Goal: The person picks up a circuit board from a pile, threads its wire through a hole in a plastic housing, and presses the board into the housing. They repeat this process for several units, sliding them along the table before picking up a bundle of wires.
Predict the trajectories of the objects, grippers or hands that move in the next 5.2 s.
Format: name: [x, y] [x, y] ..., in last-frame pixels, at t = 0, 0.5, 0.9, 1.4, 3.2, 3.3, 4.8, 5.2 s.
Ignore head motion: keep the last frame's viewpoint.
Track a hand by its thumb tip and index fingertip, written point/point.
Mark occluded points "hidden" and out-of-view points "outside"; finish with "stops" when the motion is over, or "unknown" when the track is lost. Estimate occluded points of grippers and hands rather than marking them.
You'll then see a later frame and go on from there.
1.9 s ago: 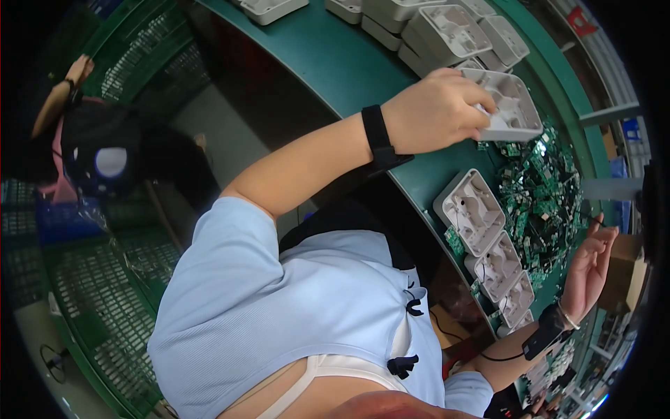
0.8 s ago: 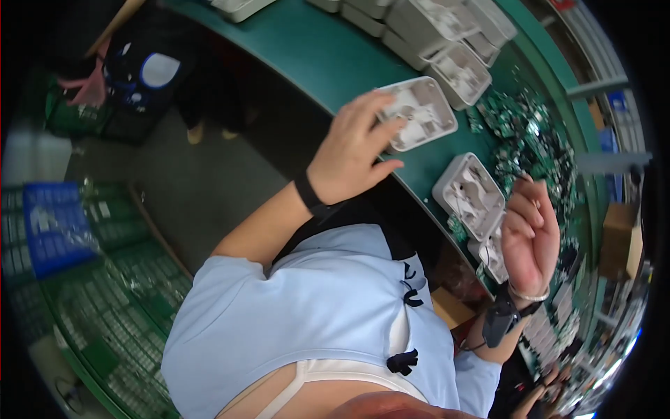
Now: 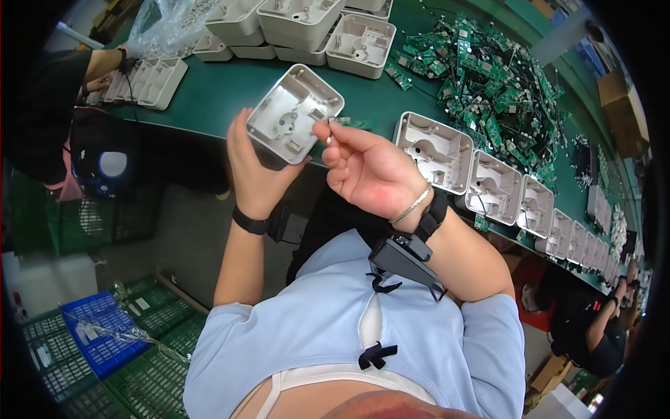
white plastic housing: [295, 113] [287, 113] [291, 113] [292, 114] [293, 118] [293, 118] [308, 119] [310, 116]
green circuit board with wire: [354, 124] [365, 84] [354, 99] [328, 107] [333, 104] [333, 106] [313, 161] [309, 159]
left hand: [303, 158]/[245, 109] [301, 159]/[242, 107] [303, 158]/[245, 106] [302, 160]/[250, 106] [299, 166]/[252, 105] [299, 166]/[252, 105] [289, 166]/[277, 100] [286, 163]/[273, 92]
right hand: [341, 122]/[321, 126] [316, 104]/[312, 100] [308, 130]/[308, 120] [310, 144]/[302, 141] [318, 130]/[320, 110] [320, 125]/[323, 106] [309, 167]/[315, 160] [308, 158]/[308, 153]

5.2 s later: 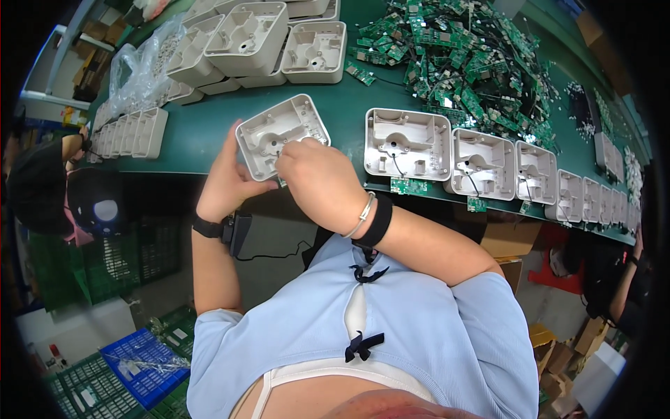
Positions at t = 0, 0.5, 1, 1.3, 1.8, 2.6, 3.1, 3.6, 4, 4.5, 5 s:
white plastic housing: [283, 135] [308, 134] [307, 137] [304, 137] [298, 138] [299, 142] [345, 141] [428, 158] [444, 156] stops
green circuit board with wire: [283, 180] [301, 179] [316, 179] [311, 179] [311, 179] [311, 179] [339, 183] [427, 200] [440, 198] stops
white plastic housing: [247, 35] [247, 35] [247, 35] [247, 35] [247, 35] [247, 35] [247, 35] [247, 35] [247, 35] [248, 35] [310, 101]
white plastic housing with circuit board: [408, 145] [408, 145] [408, 145] [408, 145] [408, 145] [408, 145] [438, 155] [501, 169] [510, 168] stops
white plastic housing with circuit board: [483, 164] [483, 164] [483, 164] [483, 164] [483, 164] [483, 164] [505, 178] [549, 185] stops
white plastic housing with circuit board: [536, 173] [536, 173] [536, 173] [536, 173] [536, 173] [536, 173] [550, 181] [575, 182] [580, 184] stops
white plastic housing with circuit board: [567, 196] [567, 196] [567, 196] [567, 196] [554, 194] [591, 201] [599, 201] stops
white plastic housing with circuit board: [590, 200] [590, 200] [590, 200] [590, 200] [589, 198] [613, 206] [617, 203] [617, 203] [617, 203] [617, 203] hidden
white plastic housing with circuit board: [606, 204] [606, 204] [606, 204] [606, 204] [607, 205] [624, 212] [627, 208] [627, 208] [627, 208] [627, 208] hidden
white plastic housing with circuit board: [618, 206] [618, 206] [618, 206] [618, 206] [621, 208] [633, 217] [635, 211] [635, 211] [635, 211] [635, 211] hidden
left hand: [273, 184]/[246, 120] [277, 178]/[272, 113] [279, 173]/[277, 110] [260, 167]/[256, 115] [269, 152]/[261, 137] [261, 154]/[257, 132] [299, 157]/[299, 132] [365, 175]/[372, 152] [380, 166]/[380, 140] [261, 65]/[248, 54] [311, 156]/[305, 151]
right hand: [288, 176]/[288, 172] [295, 181]/[295, 175] [441, 206]/[449, 197] [582, 205]/[593, 204] [572, 204]/[576, 207] [604, 205]/[608, 205] [525, 185]/[531, 192] [560, 188]/[562, 197] [569, 189]/[572, 195] [579, 190]/[581, 189] [540, 135]/[545, 118]

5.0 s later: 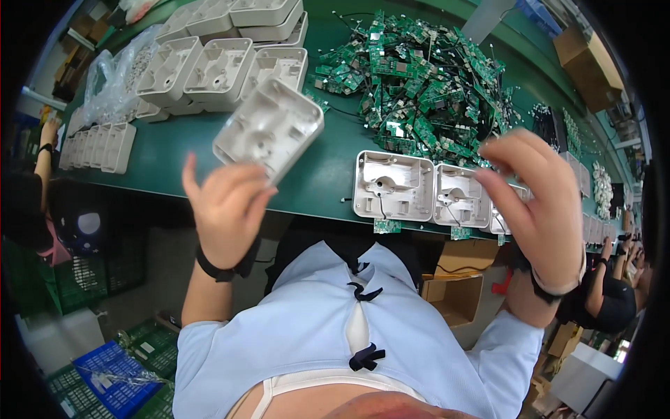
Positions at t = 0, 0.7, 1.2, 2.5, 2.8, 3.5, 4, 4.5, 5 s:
white plastic housing: [268, 130] [279, 158] [278, 160] [257, 167] [258, 170] [251, 170] [249, 167] [249, 163] [270, 163]
green circuit board with wire: hidden [377, 36] [351, 59] [279, 156] [283, 156] [273, 161] [267, 205] [268, 204] [268, 210]
left hand: [266, 184]/[260, 180] [286, 212]/[281, 202] [290, 207]/[227, 156] [270, 211]/[216, 170] [273, 213]/[217, 172] [266, 213]/[214, 168] [256, 210]/[208, 158] [255, 208]/[210, 149] [256, 211]/[230, 135]
right hand: [491, 175]/[499, 158] [386, 20]/[379, 23] [394, 36]/[375, 34] [264, 189]/[262, 183] [268, 189]/[265, 182] [276, 174]/[281, 158] [284, 205]/[276, 200] [282, 215]/[279, 210] [273, 206]/[272, 198]

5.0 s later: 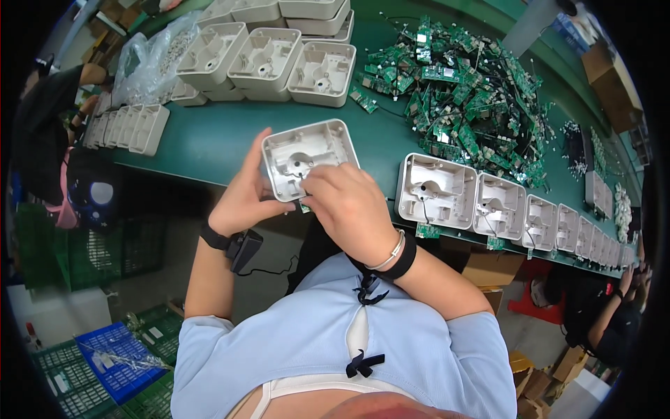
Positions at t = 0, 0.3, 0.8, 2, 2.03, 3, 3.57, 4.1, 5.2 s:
white plastic housing: [310, 158] [347, 156] [359, 158] [357, 162] [357, 162] [357, 162] [357, 162] [357, 162] hidden
green circuit board with wire: [306, 205] [325, 198] [329, 196] [344, 201] [344, 201] [344, 201] [344, 201] hidden hidden
white plastic housing: [266, 57] [266, 57] [266, 57] [254, 152] [257, 152] [263, 149] [259, 167] [337, 145] [350, 162]
green circuit board with wire: hidden hidden hidden [478, 82] [483, 78] hidden hidden [491, 156] [420, 154]
left hand: [291, 206]/[268, 128] [309, 196]/[304, 132] [267, 93]/[253, 68] [259, 198]/[249, 190] [260, 198]/[251, 190] [275, 191]/[220, 153] [272, 226]/[203, 169] [345, 223]/[271, 147] [366, 229]/[310, 174]
right hand: [311, 201]/[312, 193] [333, 196]/[330, 193] [341, 201]/[340, 197] [505, 80]/[506, 72] [508, 74]/[506, 68] [574, 93]/[565, 82] [596, 119]/[589, 95] [423, 194]/[421, 185] [361, 206]/[365, 200]

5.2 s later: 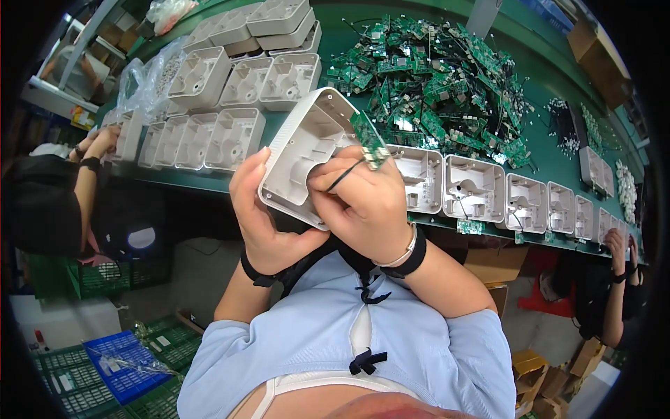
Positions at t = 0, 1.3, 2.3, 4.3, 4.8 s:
green circuit board with wire: [368, 139] [374, 174] [343, 215] [288, 193] [288, 193]
white plastic housing with circuit board: [584, 219] [584, 219] [584, 219] [601, 246] [595, 226]
left hand: [330, 218]/[258, 164] [313, 236]/[244, 154] [313, 227]/[249, 142] [261, 165]/[263, 151] [253, 160]/[259, 154]
right hand: [318, 194]/[316, 187] [371, 187]/[378, 164] [342, 233]/[342, 221] [596, 263]/[596, 257] [592, 252]/[592, 242]

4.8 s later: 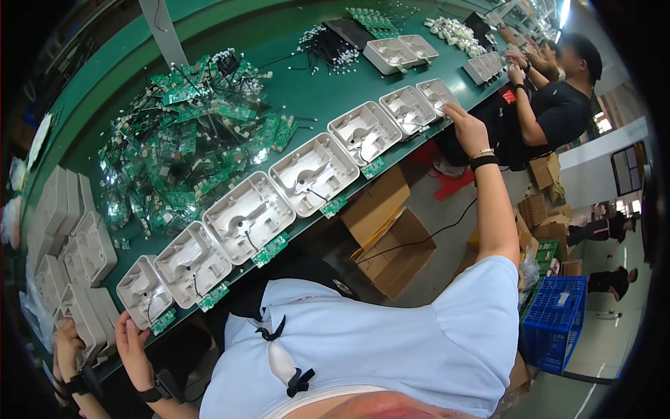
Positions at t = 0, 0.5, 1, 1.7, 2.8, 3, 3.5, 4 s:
white plastic housing: [248, 217] [270, 201] [330, 163] [373, 137] [349, 149] stops
green circuit board with wire: [270, 249] [291, 235] [352, 191] [400, 161] hidden hidden hidden hidden
white plastic housing: [193, 264] [209, 250] [270, 210] [314, 180] [306, 181] stops
green circuit board with wire: [214, 296] [230, 283] [291, 243] [349, 204] hidden hidden hidden hidden
white plastic housing: [144, 291] [156, 281] [203, 248] [229, 227] [220, 231] stops
green circuit board with wire: [163, 322] [175, 310] [225, 280] [281, 240] hidden hidden hidden hidden
white plastic housing: [84, 319] [84, 319] [84, 319] [84, 319] [80, 318] [93, 319] [136, 306] [141, 298]
green circuit board with wire: hidden hidden hidden hidden hidden hidden [120, 186] [99, 192]
white plastic housing with circuit board: [313, 173] [333, 162] [381, 130] [415, 113] [385, 126] stops
white plastic housing with circuit board: [364, 133] [381, 127] [411, 102] [417, 102] [404, 108] stops
white plastic housing with circuit board: [407, 110] [416, 104] [436, 87] [460, 82] [394, 116] stops
white plastic housing with circuit board: [437, 97] [445, 96] [460, 83] hidden hidden hidden hidden hidden
left hand: [126, 321]/[128, 309] [131, 318]/[136, 302] [166, 308]/[176, 283] [236, 291]/[234, 245] [111, 329]/[100, 331] [130, 340]/[118, 341] [173, 332]/[162, 327] [180, 323]/[164, 315]
right hand: [454, 119]/[446, 111] [412, 125]/[427, 114] [432, 103]/[440, 99] [461, 105]/[463, 99] [142, 270]/[129, 237] [117, 220]/[119, 190] [129, 198]/[128, 182] [114, 199]/[105, 200]

